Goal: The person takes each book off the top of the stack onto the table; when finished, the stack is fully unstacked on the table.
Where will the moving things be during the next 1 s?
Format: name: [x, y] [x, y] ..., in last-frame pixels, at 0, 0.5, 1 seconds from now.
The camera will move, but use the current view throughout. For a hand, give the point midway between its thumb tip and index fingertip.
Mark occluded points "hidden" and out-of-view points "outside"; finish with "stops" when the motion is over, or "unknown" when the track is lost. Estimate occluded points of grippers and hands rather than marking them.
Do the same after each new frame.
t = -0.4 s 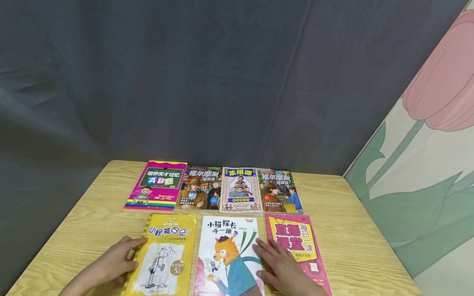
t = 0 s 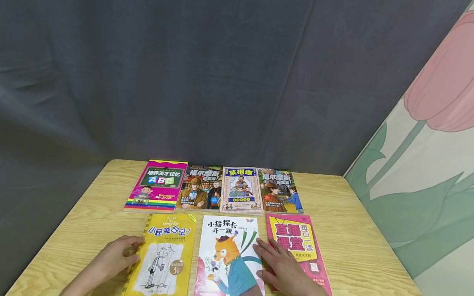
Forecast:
left hand: [149, 248] [161, 252] [164, 259]

